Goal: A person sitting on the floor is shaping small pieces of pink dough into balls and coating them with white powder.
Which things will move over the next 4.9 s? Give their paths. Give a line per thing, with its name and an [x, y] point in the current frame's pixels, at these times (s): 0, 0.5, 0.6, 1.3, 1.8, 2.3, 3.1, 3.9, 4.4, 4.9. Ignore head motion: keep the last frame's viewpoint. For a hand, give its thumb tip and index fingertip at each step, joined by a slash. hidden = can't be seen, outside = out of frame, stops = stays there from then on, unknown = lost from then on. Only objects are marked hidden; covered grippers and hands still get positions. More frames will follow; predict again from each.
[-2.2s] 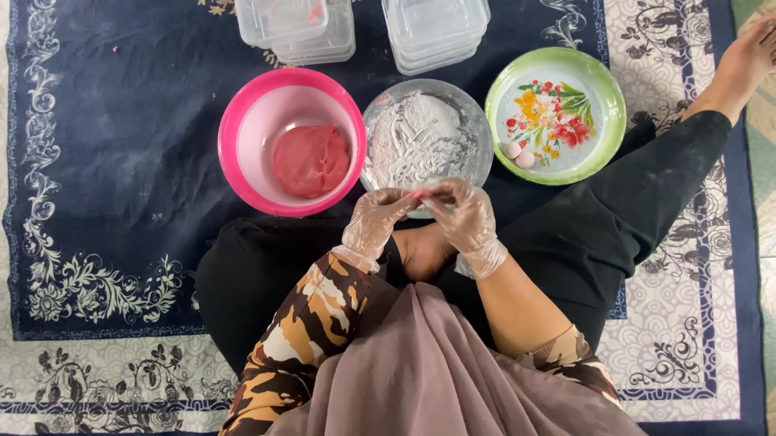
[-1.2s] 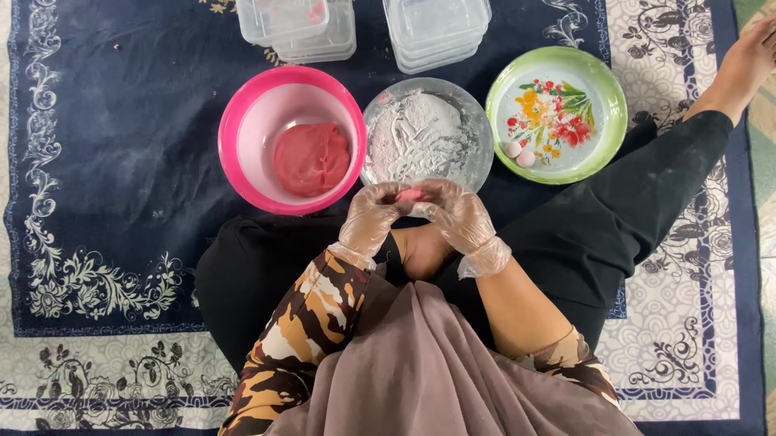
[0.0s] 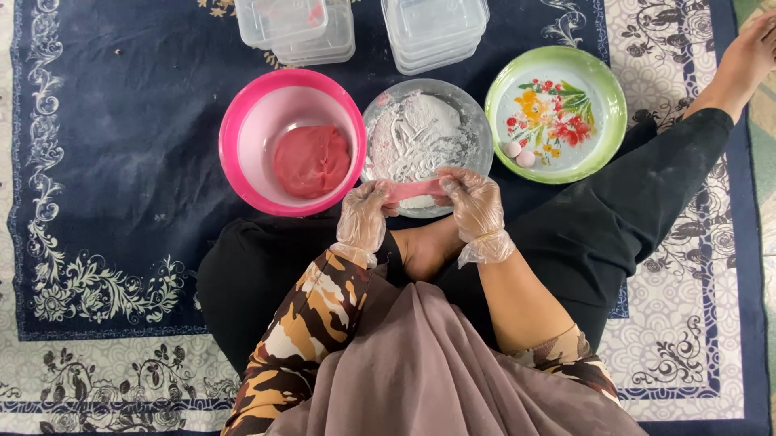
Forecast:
left hand: [390, 183]/[393, 190] [415, 190]/[420, 198] [426, 196]/[423, 197] [419, 193]/[412, 182] [411, 192]/[408, 184] [405, 189]/[403, 182] [416, 203]/[409, 197] [417, 202]/[416, 196] [420, 205]/[414, 201] [415, 192]/[415, 187]
right hand: [444, 178]/[442, 172] [423, 186]/[438, 179] [410, 203]/[421, 180] [421, 193]/[432, 182] [414, 197]/[415, 186] [415, 209]/[414, 179] [415, 210]/[420, 181] [419, 218]/[413, 188] [398, 219]/[414, 194] [413, 207]/[418, 187]

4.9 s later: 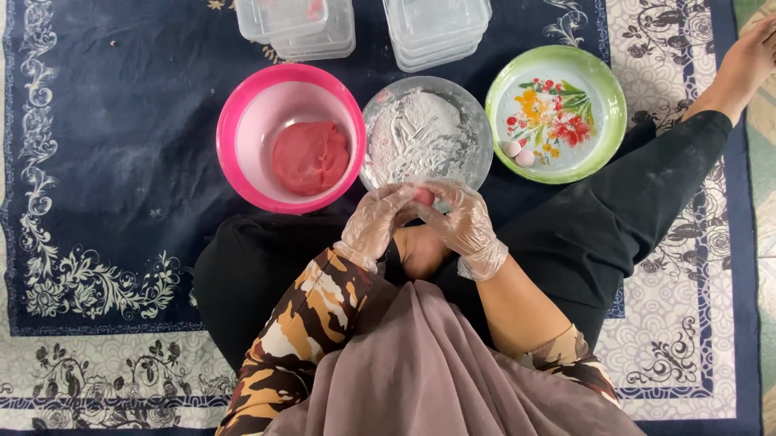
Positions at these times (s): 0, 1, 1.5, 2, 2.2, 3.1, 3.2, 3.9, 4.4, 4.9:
small pink dough ball: [422, 196] [398, 210] hidden hidden hidden hidden hidden hidden hidden hidden
left hand: [416, 191]/[416, 186] [372, 172]/[402, 161] [345, 208]/[362, 169] [334, 175]/[381, 152] [331, 238]/[316, 173] [388, 213]/[367, 165] [376, 208]/[371, 164] [321, 262]/[307, 171] [314, 178]/[373, 143] [336, 233]/[332, 177]
right hand: [414, 206]/[420, 186] [397, 218]/[404, 201] [353, 216]/[361, 165] [356, 189]/[364, 131] [352, 193]/[358, 142] [317, 267]/[314, 184] [305, 287]/[292, 205] [320, 257]/[305, 196] [351, 202]/[351, 147] [330, 270]/[314, 202]

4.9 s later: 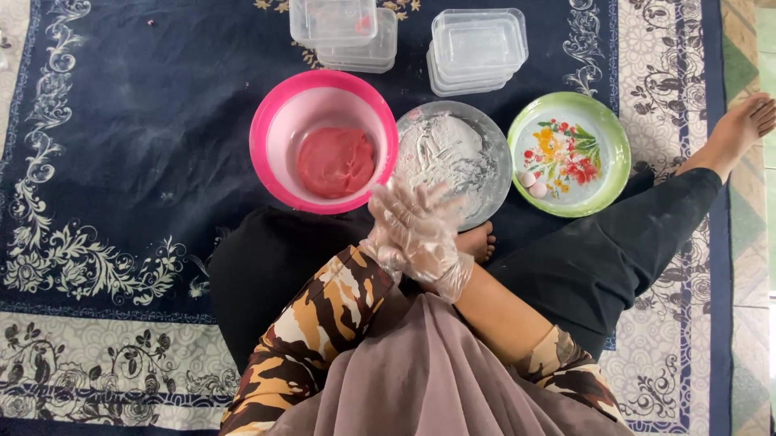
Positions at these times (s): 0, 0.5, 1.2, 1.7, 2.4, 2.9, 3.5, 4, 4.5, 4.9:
small pink dough ball: hidden hidden hidden [421, 203] [455, 170] [430, 158] [447, 177] [441, 191] [443, 182] [428, 185]
left hand: [376, 230]/[380, 176] [361, 163]/[415, 151] [398, 225]/[405, 155] [397, 174]/[425, 173] [376, 182]/[397, 177] [392, 175]/[400, 174] [384, 170]/[394, 169] [387, 170]/[395, 170] stops
right hand: [375, 263]/[371, 195] [383, 277]/[396, 201] [393, 258]/[402, 201] [435, 210]/[437, 181] [463, 173]/[463, 163] [436, 181]/[425, 160] [450, 179]/[446, 170] [440, 197]/[441, 186] [439, 183]/[444, 191] [433, 180]/[431, 177]

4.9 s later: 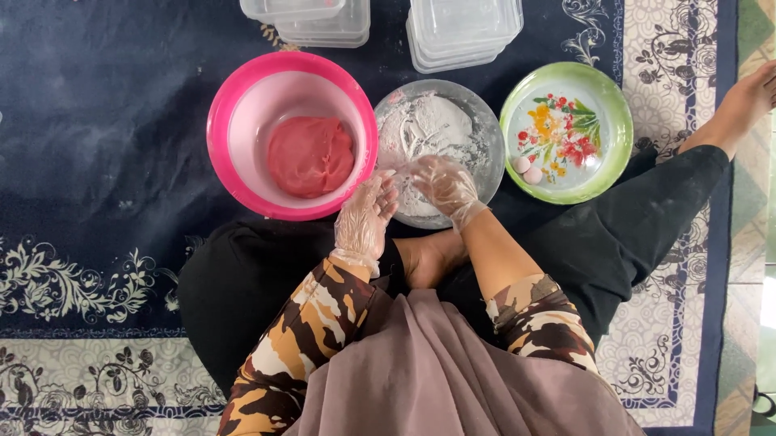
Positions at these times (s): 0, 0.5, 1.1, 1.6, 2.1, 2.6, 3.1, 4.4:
small pink dough ball: [418, 177] [443, 165] [423, 167] [407, 169] [436, 165] [447, 169] [437, 165] [437, 162]
right hand: [424, 172]/[421, 168] [434, 158]/[441, 148] [420, 169]/[426, 164] [405, 172]/[408, 160] [429, 162]/[435, 156] [446, 152]/[445, 169] [431, 165]/[438, 160] [428, 161]/[434, 155]

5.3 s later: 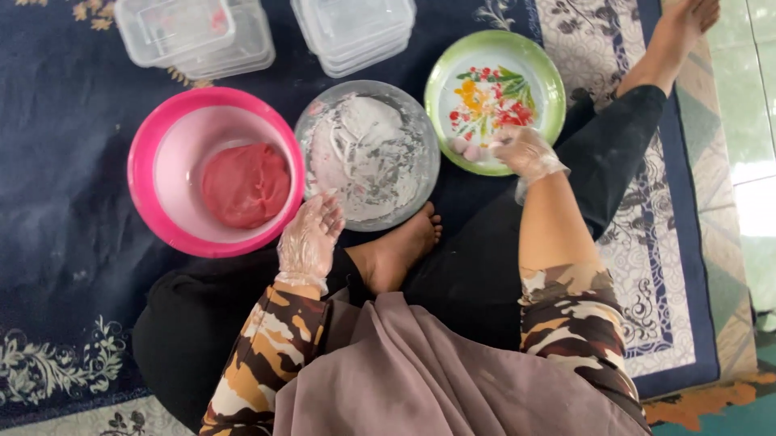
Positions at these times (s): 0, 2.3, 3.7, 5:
small pink dough ball: [489, 153] [471, 152] stops
left hand: [315, 200]/[323, 195] [140, 198]/[157, 187] [155, 216]/[160, 194] [160, 216]/[156, 188]
right hand: [492, 152]/[493, 144] [285, 187]/[284, 183] [264, 200]/[253, 194] [278, 207]/[254, 192]

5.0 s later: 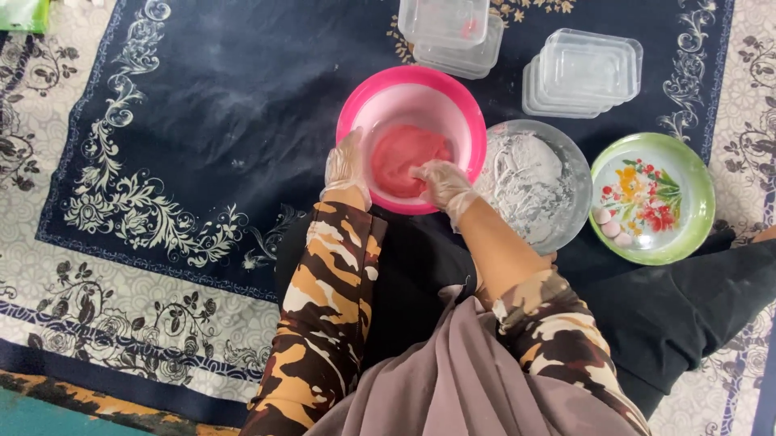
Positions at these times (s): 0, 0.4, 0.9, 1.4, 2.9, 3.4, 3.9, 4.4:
small pink dough piece: hidden [427, 185] [428, 166] [417, 167] [415, 170] [422, 158] [497, 197] [543, 264]
left hand: [362, 151]/[364, 128] [364, 151]/[367, 129] [426, 166]/[418, 154] [413, 173]/[418, 157] [418, 165]/[418, 156] [418, 143]/[414, 128] [470, 192]/[470, 176] [545, 256]/[535, 248]
right hand: [420, 196]/[408, 173] [423, 192]/[419, 183] [422, 179]/[419, 159] [419, 179]/[418, 176] [418, 182]/[418, 176] [418, 179]/[420, 156] [487, 205]/[499, 185] [557, 268]/[552, 251]

